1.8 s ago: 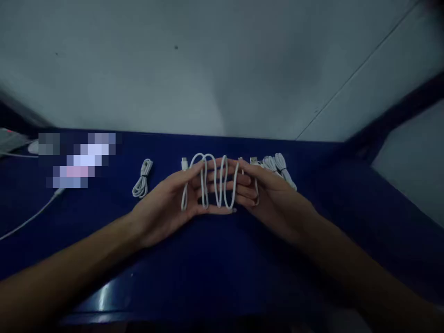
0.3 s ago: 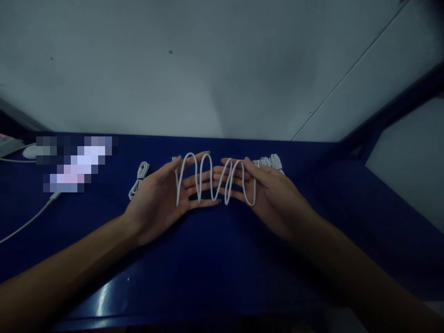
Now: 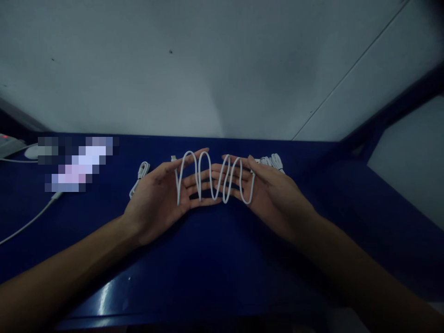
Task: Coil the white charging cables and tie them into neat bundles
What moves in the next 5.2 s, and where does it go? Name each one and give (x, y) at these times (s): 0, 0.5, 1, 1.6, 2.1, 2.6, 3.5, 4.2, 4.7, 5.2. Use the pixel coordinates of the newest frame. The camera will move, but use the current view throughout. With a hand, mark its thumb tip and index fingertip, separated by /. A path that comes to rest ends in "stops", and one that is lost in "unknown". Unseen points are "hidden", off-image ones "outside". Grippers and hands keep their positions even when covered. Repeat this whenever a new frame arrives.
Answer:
left hand: (187, 160)/(205, 149) (186, 157)/(201, 144) (185, 157)/(201, 147) (183, 157)/(198, 145) (182, 157)/(200, 146) (181, 156)/(198, 145) (180, 154)/(196, 143) (181, 155)/(197, 142) (180, 154)/(194, 142) (196, 161)/(200, 144)
right hand: (244, 154)/(227, 159) (246, 152)/(227, 161) (243, 155)/(227, 161) (245, 152)/(228, 161) (247, 152)/(229, 158) (246, 153)/(225, 156) (238, 163)/(219, 167) (241, 161)/(226, 166) (241, 162)/(227, 165) (243, 162)/(230, 166)

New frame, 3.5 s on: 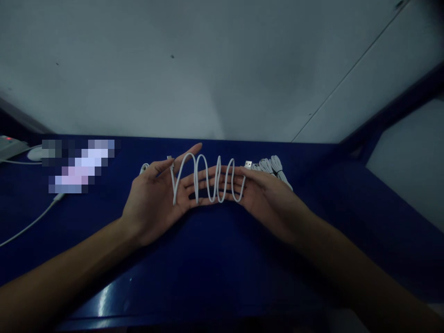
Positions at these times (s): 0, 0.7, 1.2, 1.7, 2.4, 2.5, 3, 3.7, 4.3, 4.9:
left hand: (180, 157)/(196, 145) (181, 158)/(197, 145) (180, 157)/(194, 145) (196, 164)/(200, 147) (197, 167)/(205, 164) (195, 166)/(203, 161) (191, 164)/(198, 159) (187, 159)/(198, 153) (189, 158)/(194, 144) (183, 154)/(192, 143)
right hand: (236, 165)/(218, 169) (239, 164)/(225, 168) (239, 164)/(226, 168) (242, 165)/(229, 169) (242, 164)/(231, 169) (242, 165)/(231, 169) (244, 164)/(232, 168) (244, 165)/(229, 167) stops

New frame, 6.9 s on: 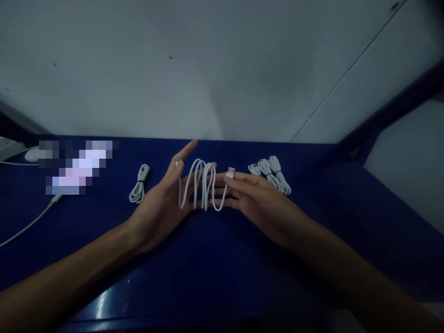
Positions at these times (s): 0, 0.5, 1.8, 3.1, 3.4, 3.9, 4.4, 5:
white charging cable: (204, 184) (202, 197) (196, 201) (219, 212) (221, 211) (227, 213) (226, 209) (228, 207)
left hand: (184, 155)/(196, 141) (202, 167)/(212, 151) (200, 175)/(197, 218) (221, 200)/(219, 231) (222, 203)/(212, 233) (227, 207)/(228, 240) (226, 204)/(221, 233) (227, 205)/(218, 231)
right hand: (222, 174)/(207, 178) (211, 194)/(207, 193) (210, 196)/(210, 189) (217, 190)/(232, 217) (218, 189)/(234, 214) (220, 186)/(237, 215) (218, 192)/(231, 210) (218, 192)/(228, 209)

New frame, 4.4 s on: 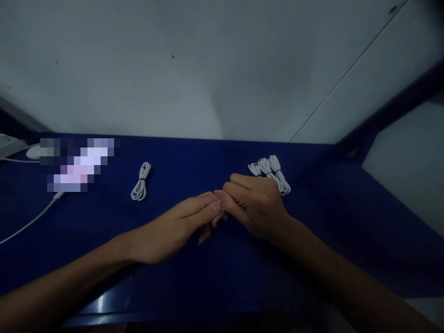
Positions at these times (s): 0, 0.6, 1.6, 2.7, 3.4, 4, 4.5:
white charging cable: (228, 205) (229, 204) (223, 213) (192, 165) (199, 164) (211, 170) (215, 177)
black twist tie: hidden hidden hidden hidden (229, 152) (216, 169) (210, 187)
left hand: (228, 200)/(222, 228) (228, 202)/(220, 226) (231, 203)/(222, 233) (197, 167)/(188, 188) (200, 168)/(205, 184) (210, 181)/(211, 204) (208, 179)/(207, 206)
right hand: (220, 189)/(232, 207) (219, 189)/(229, 206) (224, 183)/(243, 211) (220, 175)/(222, 182) (230, 169)/(226, 166) (215, 185)/(217, 185) (214, 195)/(215, 200)

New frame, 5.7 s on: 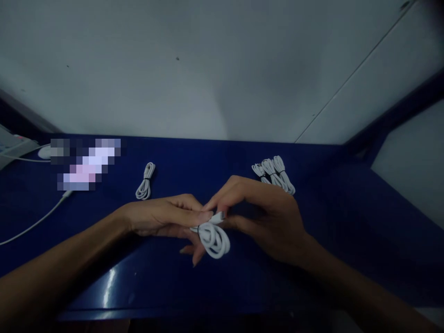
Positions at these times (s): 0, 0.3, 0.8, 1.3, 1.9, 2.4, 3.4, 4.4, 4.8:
white charging cable: (212, 235) (216, 227) (222, 205) (215, 194) (218, 196) (216, 186) (213, 194) (215, 185) (222, 204)
black twist tie: (198, 229) (202, 224) (220, 202) (220, 197) (220, 192) (221, 188) (216, 193) hidden hidden
left hand: (217, 217)/(208, 256) (215, 207)/(204, 246) (222, 206)/(220, 213) (224, 199)/(224, 194) (219, 201)/(235, 193) (221, 204)/(215, 182) (215, 203)/(219, 180) (222, 195)/(225, 180) (217, 197)/(228, 196)
right hand: (212, 222)/(217, 223) (212, 215)/(221, 213) (219, 196)/(220, 195) (220, 191)/(222, 194) (226, 191)/(226, 198) (226, 180)/(228, 189) (218, 193)/(215, 193) (222, 186)/(225, 194) (217, 189)/(221, 199)

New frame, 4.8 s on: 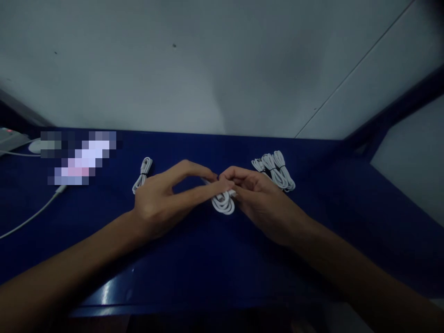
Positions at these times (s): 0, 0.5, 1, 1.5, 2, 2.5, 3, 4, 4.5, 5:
white charging cable: (222, 198) (208, 173) (222, 194) (217, 195) (208, 177) (211, 181) (211, 185) (209, 176) (211, 177) (221, 190)
black twist tie: hidden (216, 177) (216, 178) (217, 179) (217, 180) (217, 183) (217, 186) (217, 179) (214, 177) (223, 192)
left hand: (216, 191)/(228, 190) (218, 185)/(217, 166) (212, 193)/(232, 182) (216, 189)/(229, 180) (220, 193)/(215, 172) (219, 198)/(219, 182) (218, 195)/(218, 175) (219, 187)/(211, 174) (216, 178)/(216, 156) (226, 186)/(231, 182)
right hand: (216, 182)/(221, 193) (224, 180)/(217, 181) (223, 180)/(222, 192) (220, 184)/(220, 187) (230, 179)/(223, 191) (220, 186)/(221, 198) (221, 185)/(223, 184) (226, 184)/(222, 190) (229, 175)/(226, 184) (222, 176)/(219, 178)

